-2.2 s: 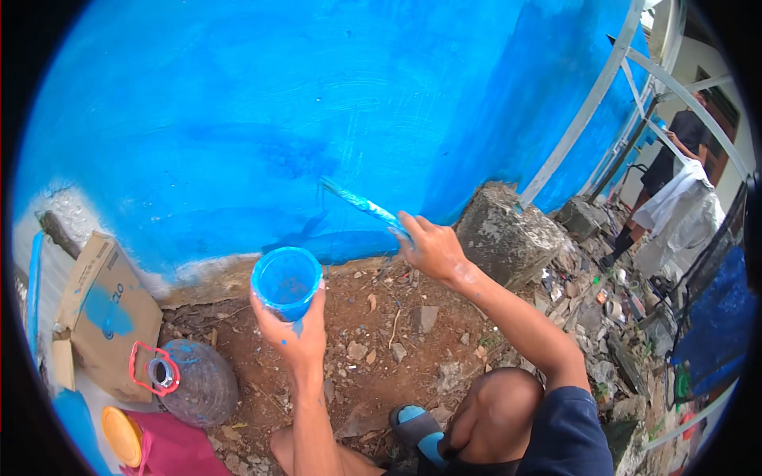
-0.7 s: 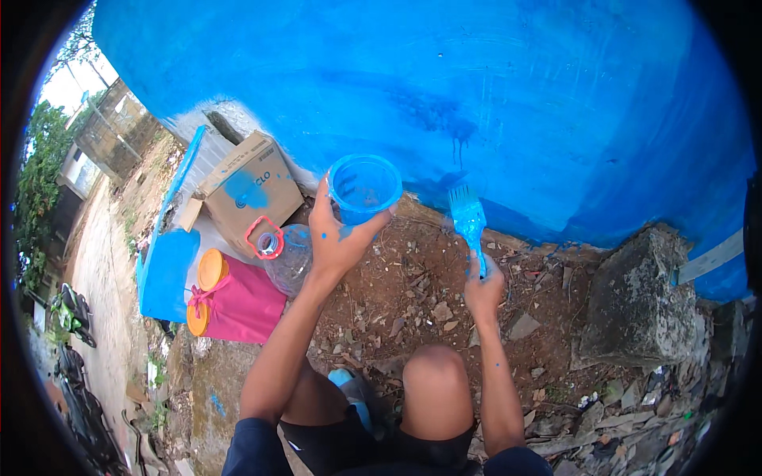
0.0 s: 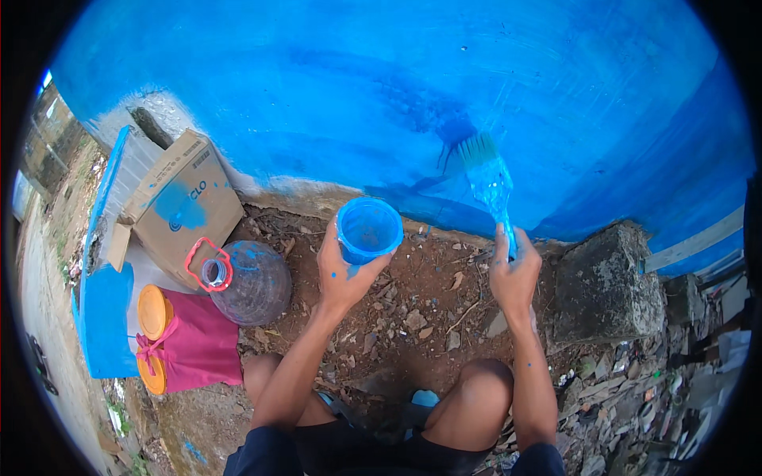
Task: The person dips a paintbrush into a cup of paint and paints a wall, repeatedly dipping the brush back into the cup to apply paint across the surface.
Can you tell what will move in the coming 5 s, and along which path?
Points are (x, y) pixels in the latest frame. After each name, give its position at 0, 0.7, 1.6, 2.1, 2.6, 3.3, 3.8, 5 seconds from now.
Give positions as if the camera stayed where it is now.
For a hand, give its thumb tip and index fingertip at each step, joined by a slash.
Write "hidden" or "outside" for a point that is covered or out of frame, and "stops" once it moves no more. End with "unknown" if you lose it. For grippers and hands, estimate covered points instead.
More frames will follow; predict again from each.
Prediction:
blue plastic paint cup: (369, 231) (364, 231) (356, 238) (361, 222) (381, 224) (415, 227) (388, 241) (388, 223)
blue paint-covered paintbrush: (494, 193) (489, 207) (457, 230) (450, 205) (464, 193) (472, 194) stops
left hand: (394, 251)/(362, 212) (382, 252)/(353, 211) (380, 258)/(352, 216) (375, 227)/(353, 199) (419, 254)/(397, 215) (415, 256)/(392, 218) (413, 257)/(391, 224) (396, 249)/(367, 213)
right hand: (501, 230)/(499, 234) (493, 238)/(498, 243) (471, 252)/(479, 252) (450, 240)/(459, 241) (457, 223)/(469, 224) (465, 222)/(478, 222) (476, 230)/(479, 239) (472, 228)/(478, 236)

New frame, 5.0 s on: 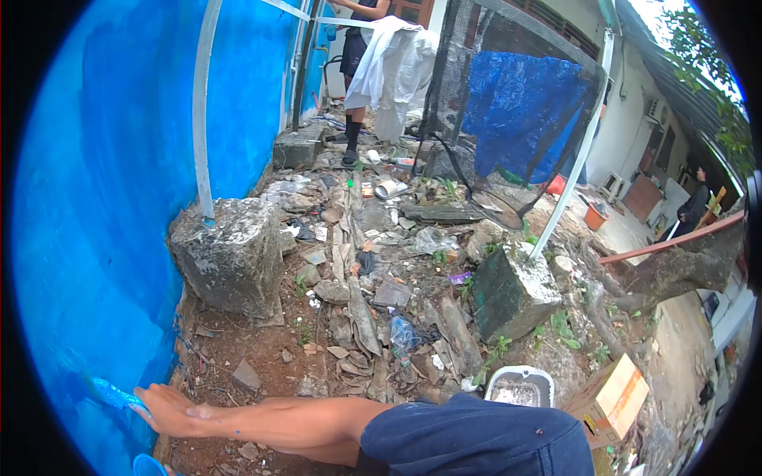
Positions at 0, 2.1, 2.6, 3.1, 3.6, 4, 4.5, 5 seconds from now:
blue plastic paint cup: (148, 466) hidden (157, 475) (181, 471) (192, 455) (169, 471) (158, 472) (183, 465)
blue paint-covered paintbrush: (116, 395) (143, 445) (164, 450) (180, 452) (190, 447) (168, 440) (155, 419) (180, 451)
left hand: (167, 468)/outside outside outside/(142, 471) (198, 475)/(157, 460) (213, 461)/(169, 447) (187, 468)/(148, 467) (178, 469)/(140, 472) outside/(159, 458)
right hand: (139, 405)/(147, 400) (164, 443)/(163, 430) (174, 437)/(178, 428) (184, 441)/(184, 428) (193, 449)/(190, 439) (174, 425)/(177, 415) (161, 401)/(170, 395) (184, 448)/(191, 437)

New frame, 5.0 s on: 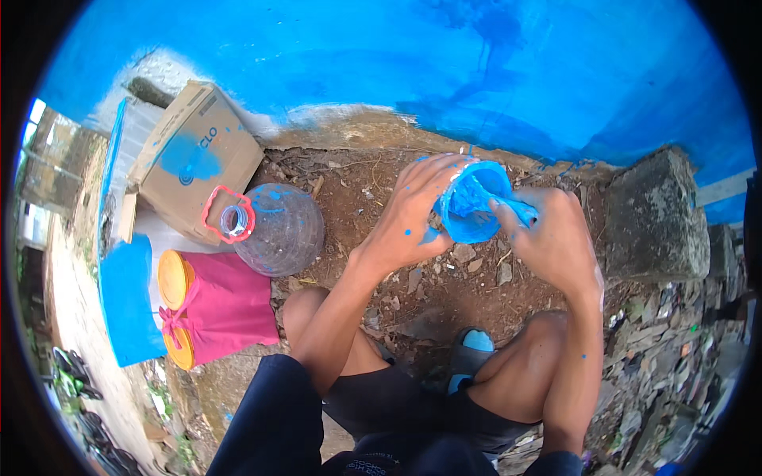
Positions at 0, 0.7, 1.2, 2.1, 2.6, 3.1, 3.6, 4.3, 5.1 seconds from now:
blue plastic paint cup: (469, 201) (455, 204) (449, 204) (423, 154) (417, 147) (425, 149) (402, 140) (393, 136) (385, 131)
blue paint-covered paintbrush: (491, 200) (479, 199) (486, 200) (513, 171) (498, 165) (519, 134) (524, 122) (536, 109) (552, 142)
left hand: (454, 226)/(471, 165) (445, 223)/(459, 167) (438, 229)/(456, 174) (444, 185)/(421, 127) (438, 177)/(411, 119) (443, 175)/(411, 122) (422, 163)/(384, 116) (417, 158)/(378, 111) (411, 150)/(368, 109)
right hand: (503, 211)/(518, 221) (489, 209)/(501, 220) (518, 231)/(517, 225) (552, 190)/(556, 203) (540, 185)/(541, 200) (553, 169)/(551, 182) (548, 155)/(554, 157) (561, 142)/(569, 141) (572, 165)/(581, 164)

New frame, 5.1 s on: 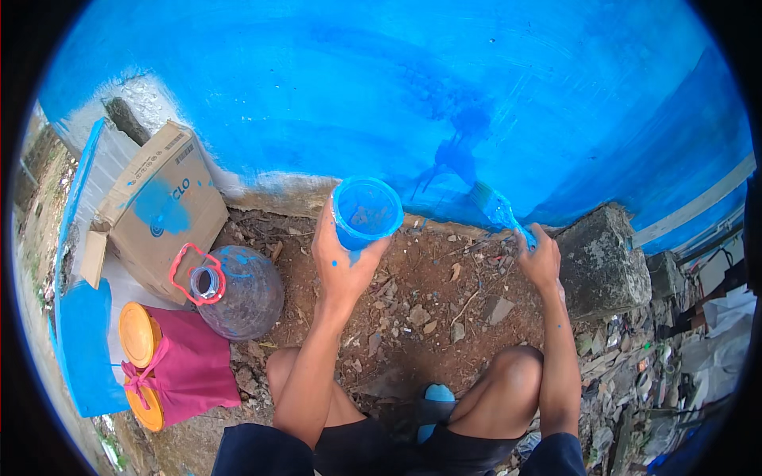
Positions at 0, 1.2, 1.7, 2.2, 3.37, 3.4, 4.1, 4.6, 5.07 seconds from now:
blue plastic paint cup: (366, 213) (344, 213) (335, 211) (324, 201) (317, 204) (321, 203) (320, 216) (311, 214) (322, 214)
blue paint-covered paintbrush: (502, 214) (562, 241) (548, 241) (537, 240) (476, 226) (466, 225) (492, 231) (537, 248) (389, 229)
left hand: (387, 231)/(351, 191) (372, 230)/(324, 189) (362, 228)/(316, 189) (351, 216)/(303, 180) (349, 222)/(304, 182) (350, 223)/(305, 182) (348, 234)/(302, 192) (343, 233)/(294, 192) (350, 233)/(305, 193)
right hand: (521, 233)/(528, 230) (558, 253)/(556, 263) (539, 256)/(536, 260) (531, 266)/(535, 263) (484, 252)/(488, 246) (468, 255)/(474, 244) (487, 251)/(493, 244) (535, 266)/(534, 266) (403, 256)/(408, 248)

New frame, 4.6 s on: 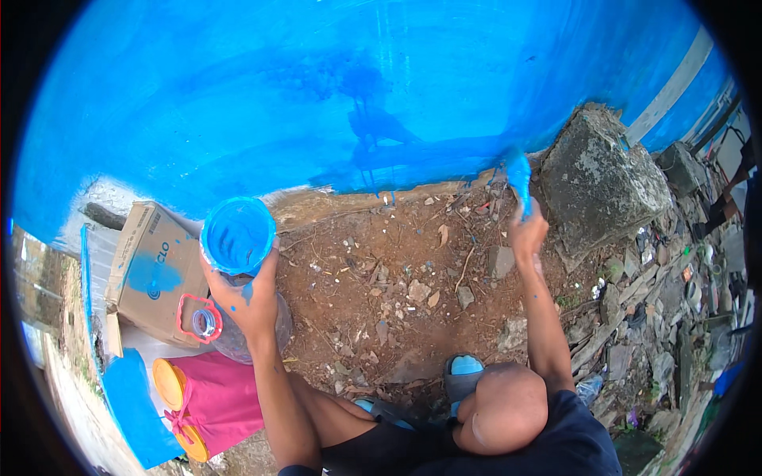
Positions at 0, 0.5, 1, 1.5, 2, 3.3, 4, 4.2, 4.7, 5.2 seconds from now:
blue plastic paint cup: (238, 238) (249, 234) (252, 231) (247, 233) (243, 235) (240, 237) (264, 226) (255, 233) (270, 226) (267, 220)
blue paint-covered paintbrush: (520, 182) (350, 218) (477, 193) (393, 208) (409, 208) (401, 206) (387, 190) (489, 170) (351, 182) (418, 174)
left hand: (271, 244)/(219, 226) (280, 241)/(230, 222) (283, 241)/(233, 220) (278, 241)/(228, 223) (275, 242)/(225, 224) (273, 244)/(223, 224) (292, 235)/(240, 212) (286, 242)/(234, 219) (301, 236)/(250, 212) (301, 231)/(248, 208)
right hand: (524, 203)/(524, 203) (373, 239)/(376, 229) (479, 217)/(482, 215) (403, 230)/(406, 228) (413, 229)/(417, 226) (418, 233)/(420, 223) (406, 221)/(404, 210) (492, 196)/(496, 190) (373, 210)/(376, 198) (428, 203)/(433, 191)

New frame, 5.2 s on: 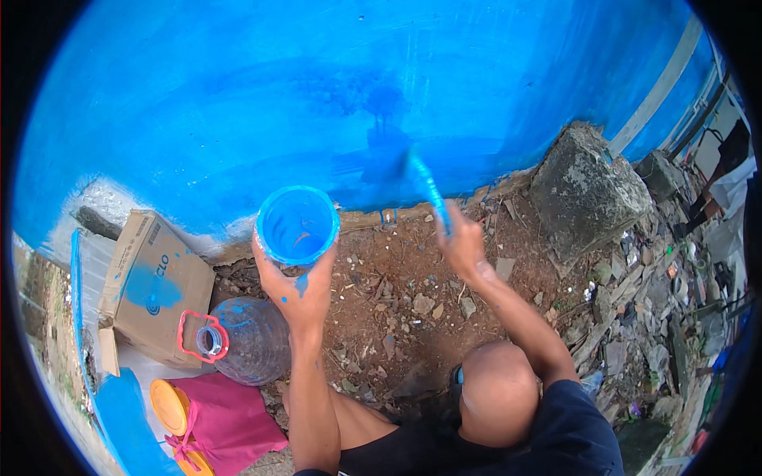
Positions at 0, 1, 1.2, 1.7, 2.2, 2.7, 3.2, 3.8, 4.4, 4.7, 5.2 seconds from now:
blue plastic paint cup: (298, 226) (311, 221) (311, 219) (290, 227) (284, 236) (283, 227) (293, 222) (333, 200) (323, 222) (315, 232) (332, 227)
blue paint-covered paintbrush: (429, 189) (558, 175) (503, 169) (573, 174) (498, 158) (409, 161) (504, 145) (495, 132) (396, 174) (563, 124) (490, 119)
left hand: (332, 237)/(277, 213) (346, 232)/(290, 205) (344, 228)/(289, 202) (331, 231)/(264, 216) (320, 235)/(252, 230) (321, 225)/(257, 221) (327, 221)/(265, 217) (346, 210)/(303, 202) (355, 224)/(297, 213) (348, 237)/(285, 228) (367, 230)/(301, 216)
right hand: (439, 216)/(443, 205) (557, 192)/(560, 193) (502, 191)/(504, 190) (566, 191)/(568, 190) (507, 183)/(511, 179) (434, 187)/(438, 176) (507, 171)/(513, 173) (503, 159)/(507, 160) (427, 195)/(436, 186) (569, 151)/(573, 152) (511, 150)/(518, 139)

